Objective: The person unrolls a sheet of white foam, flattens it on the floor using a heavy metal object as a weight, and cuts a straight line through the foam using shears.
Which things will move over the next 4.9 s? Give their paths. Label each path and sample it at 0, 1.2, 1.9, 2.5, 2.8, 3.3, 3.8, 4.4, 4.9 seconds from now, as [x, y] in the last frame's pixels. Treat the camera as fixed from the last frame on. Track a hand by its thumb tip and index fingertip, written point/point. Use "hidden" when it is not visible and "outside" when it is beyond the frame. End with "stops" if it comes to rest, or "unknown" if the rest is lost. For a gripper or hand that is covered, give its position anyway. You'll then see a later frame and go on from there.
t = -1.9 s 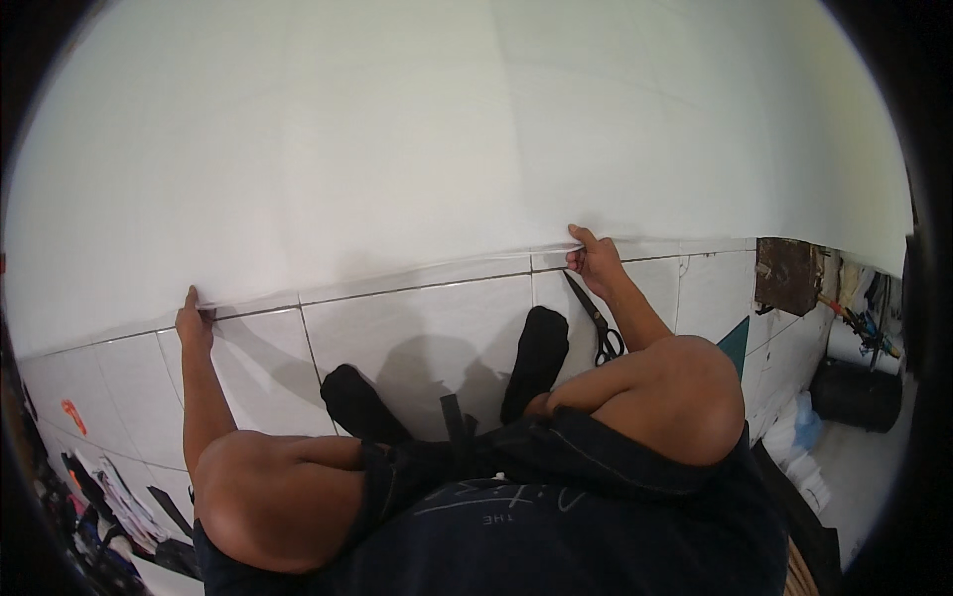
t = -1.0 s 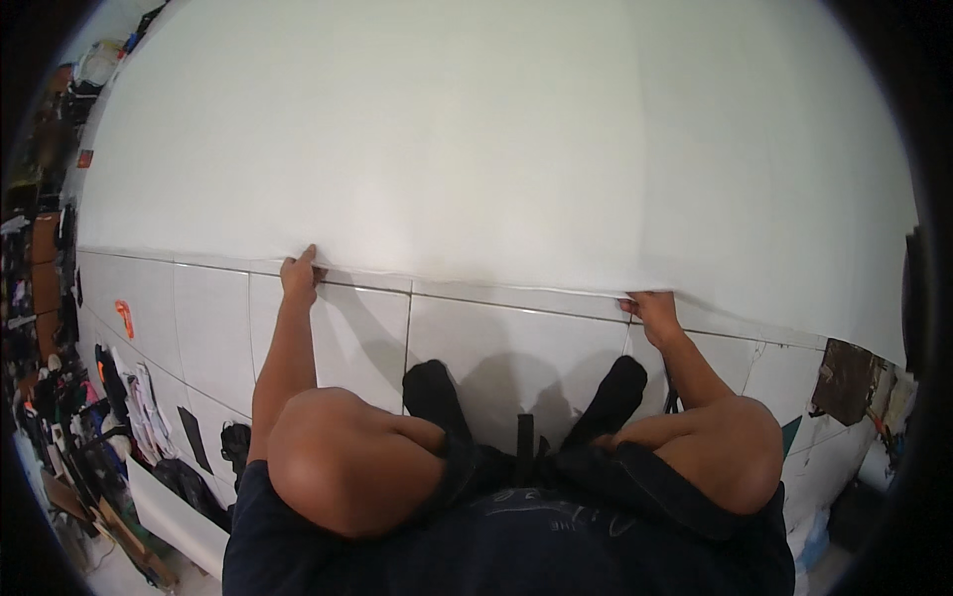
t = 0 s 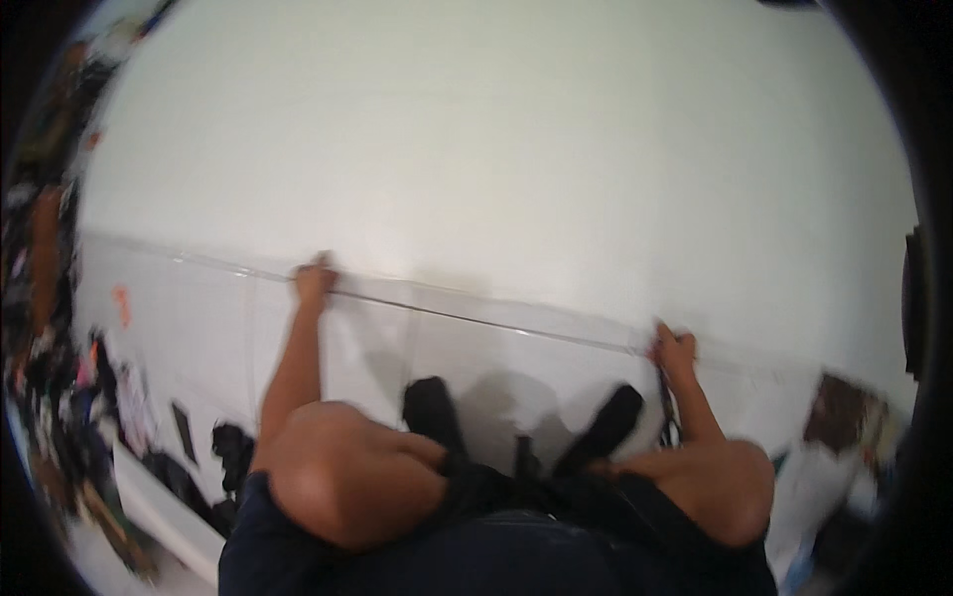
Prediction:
white foam sheet: [499, 164] [437, 93] [424, 92] [537, 86] [567, 97] [684, 181] [684, 181] [684, 181] [634, 208]
black shears: [666, 410] [666, 410] [666, 410] [666, 410] [666, 410] [666, 410] [678, 404] [652, 402] [666, 385]
left hand: [328, 273]/[318, 264] [324, 251]/[321, 261] [318, 253]/[312, 265] [315, 253]/[310, 259] [313, 249]/[306, 256] [308, 224]/[289, 208] [593, 328]/[615, 290] [592, 329]/[602, 315] [620, 331]/[630, 317]
right hand: [656, 321]/[658, 338] [660, 332]/[655, 316] [669, 332]/[670, 325] [640, 328]/[638, 312] [643, 329]/[639, 319] [677, 346]/[680, 337] [655, 439]/[670, 427] [623, 466]/[626, 453] [632, 459]/[628, 453]

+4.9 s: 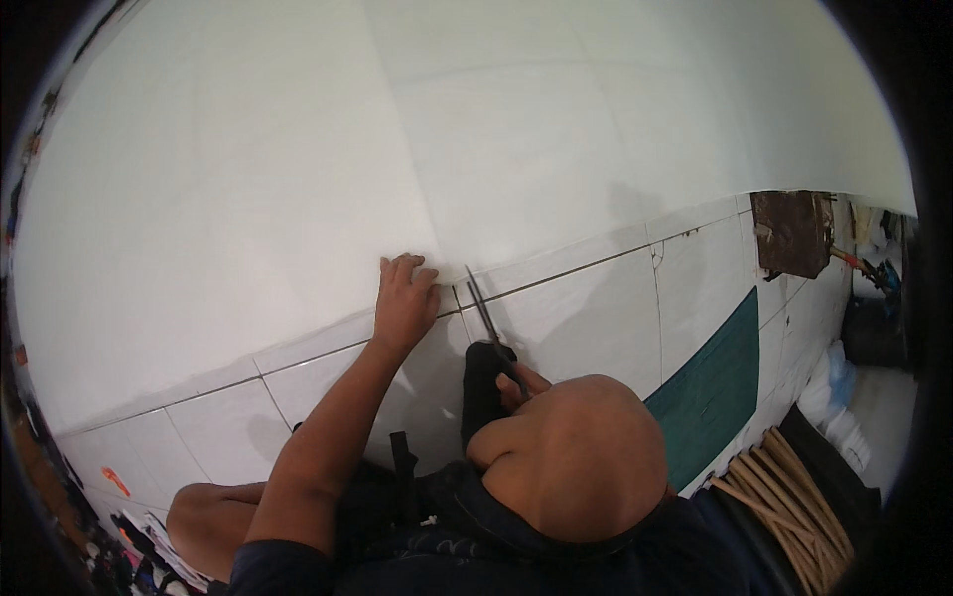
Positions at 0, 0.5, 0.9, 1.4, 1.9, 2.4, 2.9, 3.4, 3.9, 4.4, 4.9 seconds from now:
white foam sheet: [432, 149] [432, 137] [429, 140] [421, 124] [421, 103] [422, 84] [423, 76] [442, 76] [462, 72] [479, 69] [505, 37]
black shears: [490, 328] [469, 319] [466, 312] [452, 279] [440, 235] [425, 187] [407, 141] [394, 76] [378, 36] [365, 10] [361, 8]
left hand: [434, 290]/[435, 273] [442, 285]/[439, 271] [439, 285]/[438, 276] [434, 296]/[433, 284] [432, 319]/[432, 283] [436, 325]/[432, 283] [460, 320]/[449, 268] [456, 323]/[453, 272] [454, 323]/[454, 275] [454, 326]/[455, 278] [382, 67]/[342, 46]
right hand: [506, 413]/[508, 405] [466, 361]/[476, 366] [465, 355]/[480, 368] [448, 317]/[461, 333] [432, 267]/[450, 284] [412, 204]/[433, 236] [396, 151]/[417, 184] [378, 87]/[399, 118] [366, 36]/[382, 65] [349, 9]/[365, 32] [350, 13]/[365, 33]

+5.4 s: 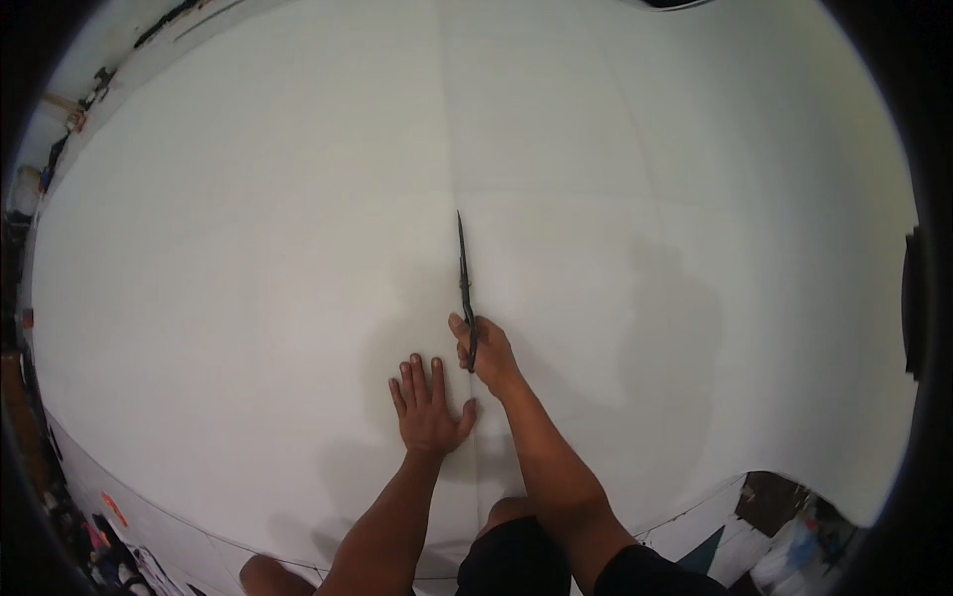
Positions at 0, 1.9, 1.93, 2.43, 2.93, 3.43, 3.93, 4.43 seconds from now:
black shears: [466, 291] [445, 118] [440, 117] [450, 100] [449, 73] [442, 53] [443, 48] [445, 35]
left hand: [469, 401]/[434, 361] [403, 138]/[376, 116] [399, 129]/[372, 107] [414, 147]/[387, 122] [415, 167]/[386, 139] unknown
right hand: [454, 315]/[464, 340] [433, 123]/[445, 157] [429, 122]/[441, 158] [439, 106]/[450, 145] [439, 78]/[450, 110] [429, 52]/[440, 82] [428, 42]/[439, 68] [432, 25]/[439, 54]

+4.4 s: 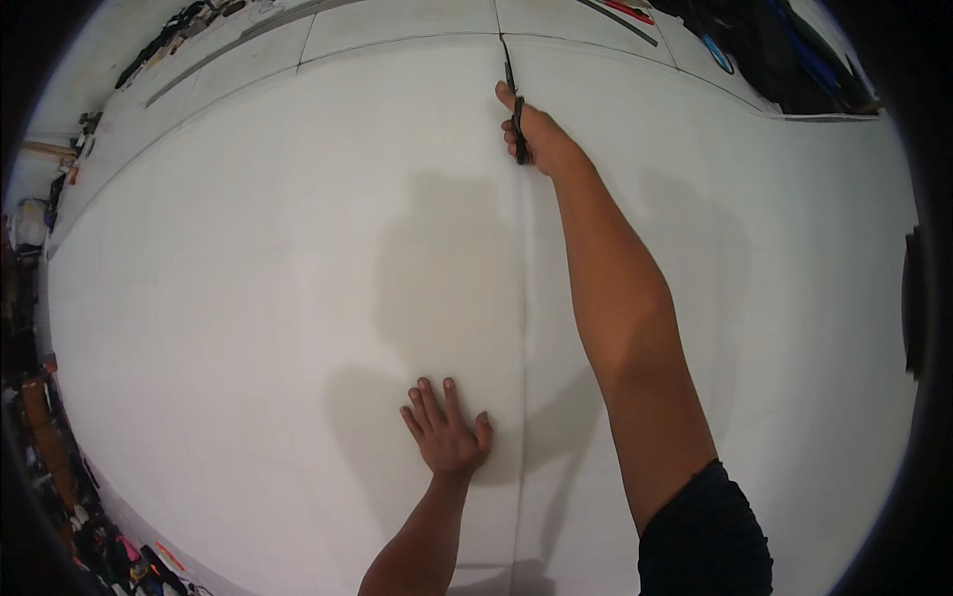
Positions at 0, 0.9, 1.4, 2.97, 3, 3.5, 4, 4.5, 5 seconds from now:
white foam sheet: [715, 313] [715, 313] [715, 313] [715, 313] [715, 313] [715, 313] [715, 313] [715, 313] [735, 529]
black shears: [514, 98] [580, 99] [543, 103] [640, 488] [642, 489] [667, 562] outside outside outside
right hand: [497, 84]/[504, 121] [557, 73]/[556, 117] [518, 104]/[528, 142] [613, 495]/[642, 490] [612, 495]/[641, 489] [627, 533]/[649, 521] outside outside outside/[590, 591]

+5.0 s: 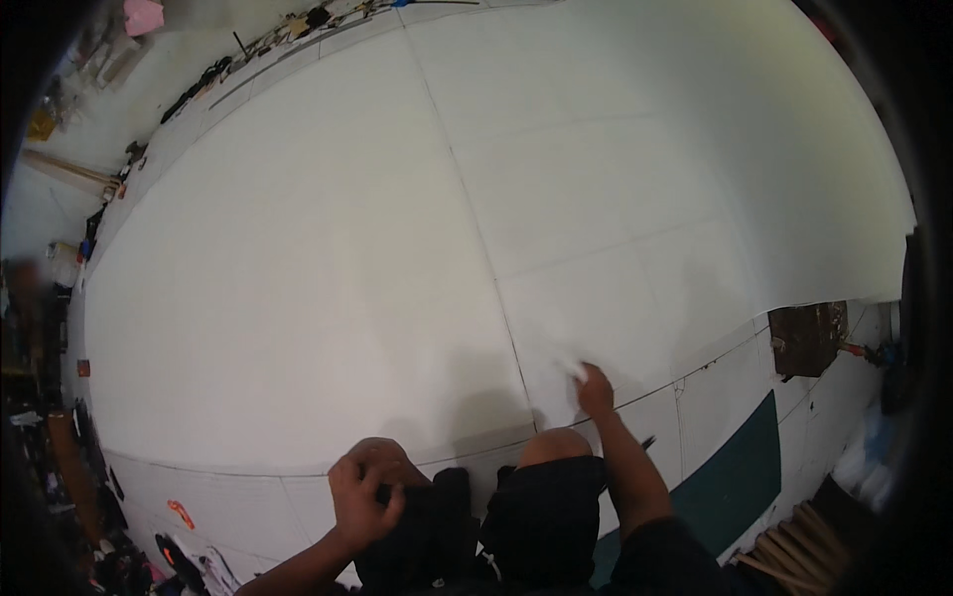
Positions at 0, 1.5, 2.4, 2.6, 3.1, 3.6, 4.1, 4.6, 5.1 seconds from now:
white foam sheet: [670, 186] hidden hidden hidden hidden hidden [23, 387] hidden [16, 367]
left hand: [397, 488]/[394, 467] [872, 363]/[837, 112] outside/[168, 593] outside outside [96, 548]/[99, 549] [100, 531]/[104, 534] [36, 415]/[38, 412] [55, 400]/[57, 399]
right hand: [574, 378]/[585, 360] [851, 141]/[777, 104] unknown

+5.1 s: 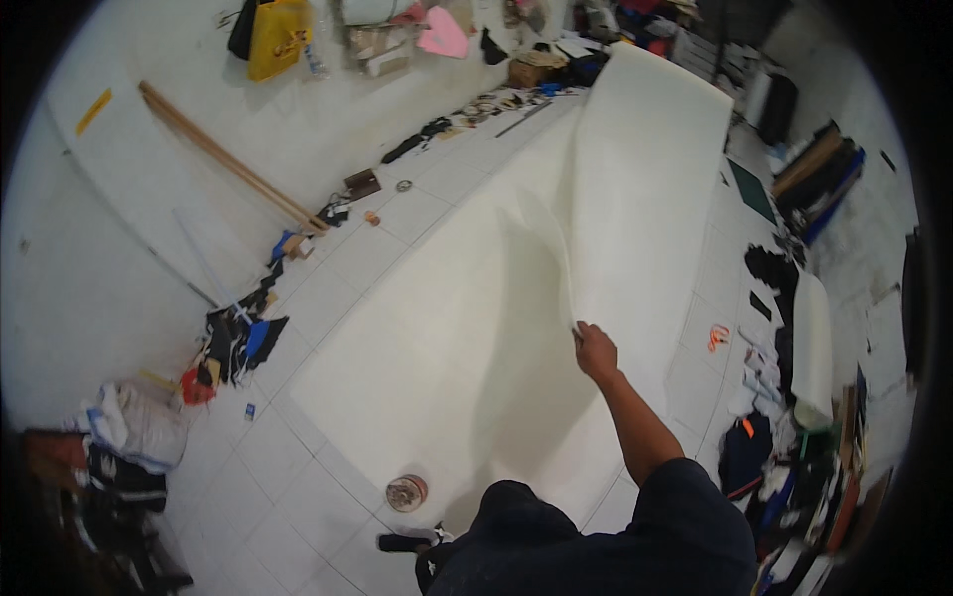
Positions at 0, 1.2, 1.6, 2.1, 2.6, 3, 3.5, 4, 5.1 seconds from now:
white foam sheet: [640, 223] [493, 426] [463, 472] [487, 442] [502, 423] [437, 422] [425, 417] [420, 415] [438, 423]
left hand: outside [267, 592]/[271, 594] outside [393, 438]/[388, 423] [385, 427]/[389, 418] [347, 426]/[351, 424] [334, 406]/[320, 396] [302, 311]/[297, 296] [306, 407]/[296, 395]
right hand: [576, 333]/[580, 326] [439, 590]/[442, 579] [437, 575]/[442, 565] [477, 557]/[482, 555] [493, 550]/[500, 552] [508, 541]/[518, 539] [514, 579]/[520, 573] [573, 551]/[590, 556] [495, 575]/[499, 576]

